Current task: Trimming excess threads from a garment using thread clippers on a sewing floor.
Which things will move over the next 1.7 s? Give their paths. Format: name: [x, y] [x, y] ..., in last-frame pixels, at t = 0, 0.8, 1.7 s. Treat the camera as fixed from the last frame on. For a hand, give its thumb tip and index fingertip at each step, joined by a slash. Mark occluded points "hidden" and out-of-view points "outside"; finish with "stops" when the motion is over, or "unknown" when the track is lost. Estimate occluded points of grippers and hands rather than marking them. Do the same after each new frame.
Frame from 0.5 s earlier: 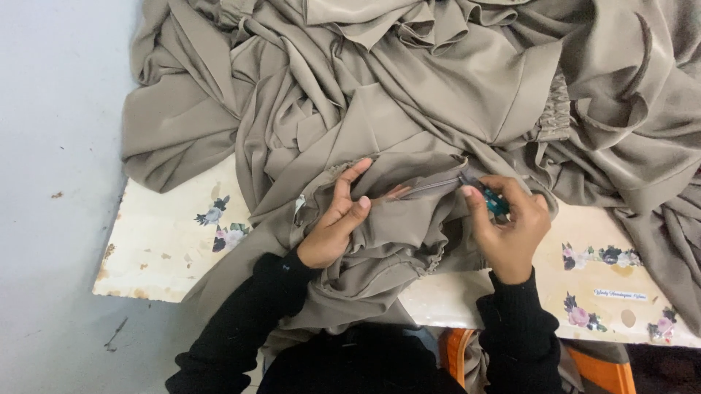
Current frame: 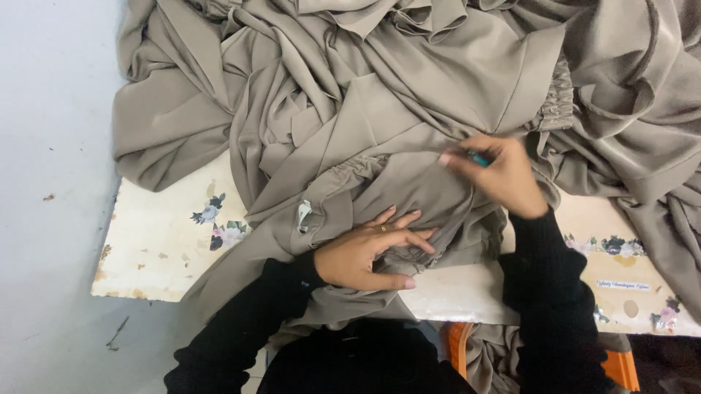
teal thread clippers: [479, 159] [521, 185] [490, 233]
taupe garment with zipper and elastic waistband: [389, 219] [396, 222] [352, 272]
left hand: [411, 287]/[431, 254] [414, 294]/[434, 248] [313, 270]/[297, 248]
right hand: [448, 155]/[452, 138] [483, 173]/[499, 156] [460, 231]/[451, 217]

